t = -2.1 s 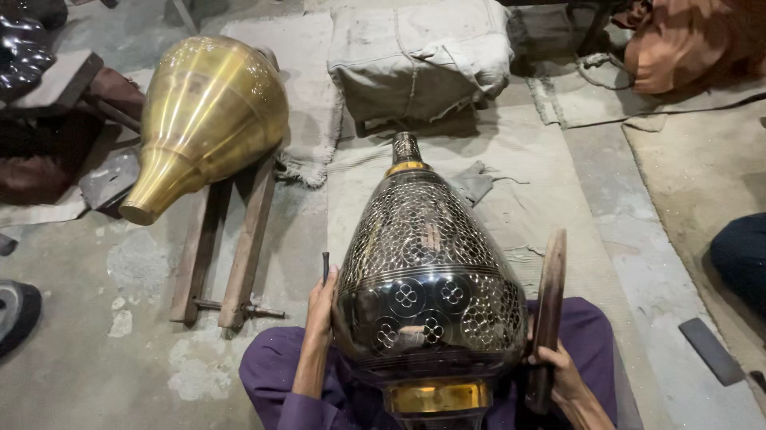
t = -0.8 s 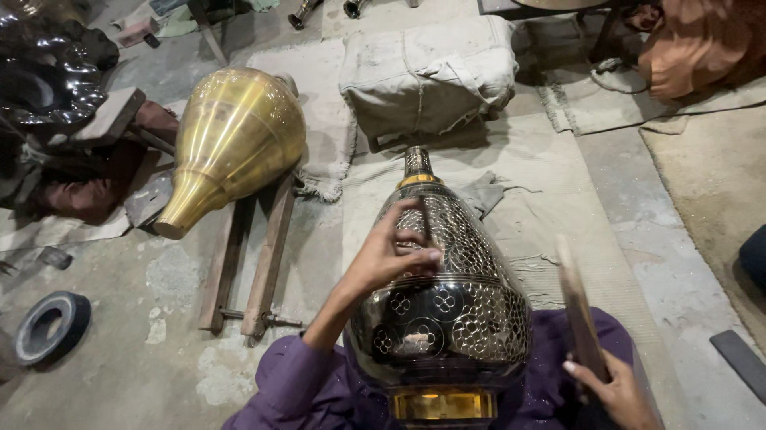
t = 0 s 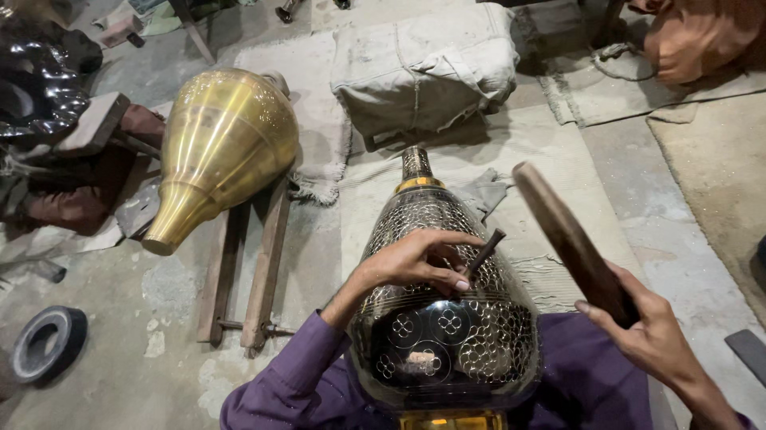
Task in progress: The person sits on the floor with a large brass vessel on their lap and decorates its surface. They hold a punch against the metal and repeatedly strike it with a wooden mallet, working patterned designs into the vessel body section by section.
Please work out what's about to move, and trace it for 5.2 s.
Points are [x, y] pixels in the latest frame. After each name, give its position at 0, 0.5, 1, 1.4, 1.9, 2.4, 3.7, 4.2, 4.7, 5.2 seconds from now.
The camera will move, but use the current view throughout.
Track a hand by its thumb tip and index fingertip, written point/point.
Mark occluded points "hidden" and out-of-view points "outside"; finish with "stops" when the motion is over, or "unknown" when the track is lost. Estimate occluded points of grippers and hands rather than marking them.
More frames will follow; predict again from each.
dark metal punch: [482, 256] [492, 260] [495, 260] [495, 259] [499, 266] [499, 265] [431, 248] [437, 243] [464, 244] [494, 262]
flat wooden mallet stick: [574, 245] [575, 253] [589, 244] [593, 242] [602, 239] [594, 270] [486, 154] [487, 191] [518, 213] [567, 255]
left hand: [464, 286]/[484, 242] [470, 289]/[497, 248] [473, 288]/[500, 246] [470, 291]/[499, 246] [473, 292]/[505, 252] [473, 292]/[503, 250] [449, 275]/[426, 235] [454, 275]/[434, 234] [462, 280]/[460, 232] [477, 292]/[493, 250]
right hand: [587, 311]/[594, 269] [607, 301]/[611, 249] [605, 307]/[613, 252] [610, 308]/[619, 255] [610, 318]/[615, 258] [601, 322]/[605, 261] [566, 196]/[521, 161] [557, 200]/[509, 167] [594, 242]/[560, 195] [608, 307]/[608, 251]

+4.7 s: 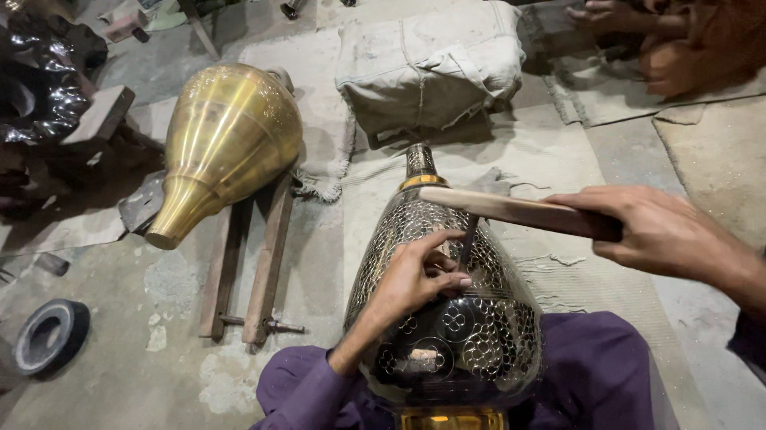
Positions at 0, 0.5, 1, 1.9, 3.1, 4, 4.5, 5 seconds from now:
dark metal punch: [468, 242] [498, 261] [519, 292] [479, 244] [459, 243] [461, 245] [490, 253] [506, 274]
flat wooden mallet stick: [522, 213] [571, 256] [621, 315] [595, 219] [525, 200] [532, 152] [607, 208] [635, 285]
left hand: [465, 278]/[464, 231] [480, 291]/[497, 248] [485, 311]/[526, 281] [472, 281]/[478, 235] [467, 279]/[456, 232] [467, 279]/[459, 234] [478, 289]/[488, 240] [482, 303]/[511, 259]
right hand: [599, 243]/[565, 195] [612, 307]/[612, 252] [603, 349]/[641, 324] [620, 286]/[623, 237] [604, 225]/[571, 177] [591, 231]/[571, 178] [608, 292]/[609, 234] [614, 335]/[633, 288]

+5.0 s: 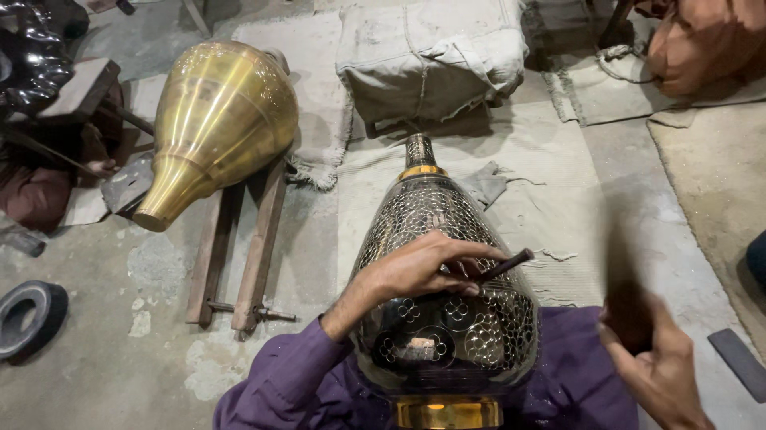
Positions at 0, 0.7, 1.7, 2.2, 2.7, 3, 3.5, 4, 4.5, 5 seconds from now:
dark metal punch: [504, 266] [512, 285] [499, 250] [500, 253] [497, 247] [485, 241] [444, 236] [427, 245] [448, 244] [457, 249]
flat wooden mallet stick: [625, 281] [585, 300] [603, 259] [598, 250] [607, 216] [591, 195] [533, 130] [448, 145] [494, 142] [520, 202]
left hand: [479, 294]/[509, 252] [479, 299]/[521, 271] [478, 281]/[503, 237] [477, 283]/[500, 242] [479, 281]/[498, 234] [471, 273]/[485, 229] [456, 267]/[440, 224] [448, 272]/[422, 235] [459, 278]/[445, 236] [462, 282]/[456, 238]
right hand: [602, 329]/[623, 284] [600, 345]/[621, 309] [602, 337]/[613, 284] [610, 306]/[630, 247] [607, 287]/[617, 236] [604, 277]/[597, 217] [584, 209]/[565, 149] [542, 195]/[501, 143] [565, 216]/[541, 161] [613, 242]/[583, 192]

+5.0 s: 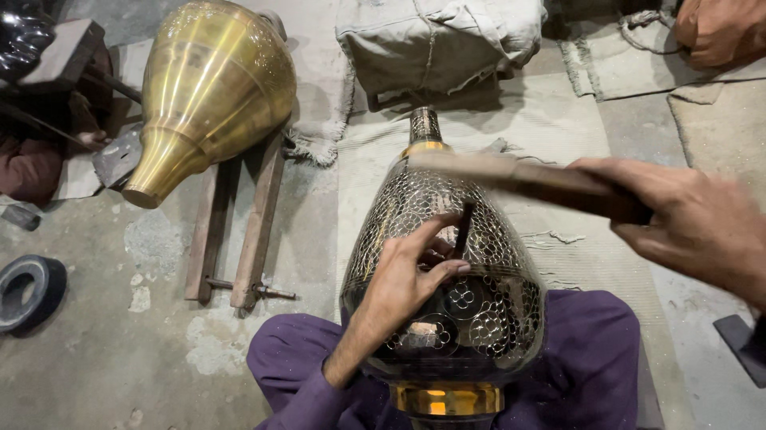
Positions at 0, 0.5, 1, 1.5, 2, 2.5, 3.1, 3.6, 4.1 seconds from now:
dark metal punch: [462, 232] [500, 245] [504, 250] [521, 286] [487, 226] [500, 235] [498, 239] [497, 235] [488, 226]
flat wooden mallet stick: [529, 183] [624, 225] [618, 261] [652, 324] [612, 278] [612, 241] [627, 218] [630, 185] [616, 160]
left hand: [466, 266]/[461, 220] [477, 279]/[500, 234] [479, 280]/[509, 235] [480, 286]/[523, 274] [473, 261]/[493, 214] [476, 269]/[503, 221] [476, 271]/[502, 225] [476, 268]/[498, 221] [470, 261]/[487, 213]
right hand: [626, 227]/[598, 173] [606, 288]/[619, 247] [603, 328]/[618, 295] [611, 332]/[631, 311] [602, 343]/[630, 299] [614, 316]/[634, 268] [622, 304]/[636, 235] [617, 283]/[633, 218] [630, 262]/[624, 198]

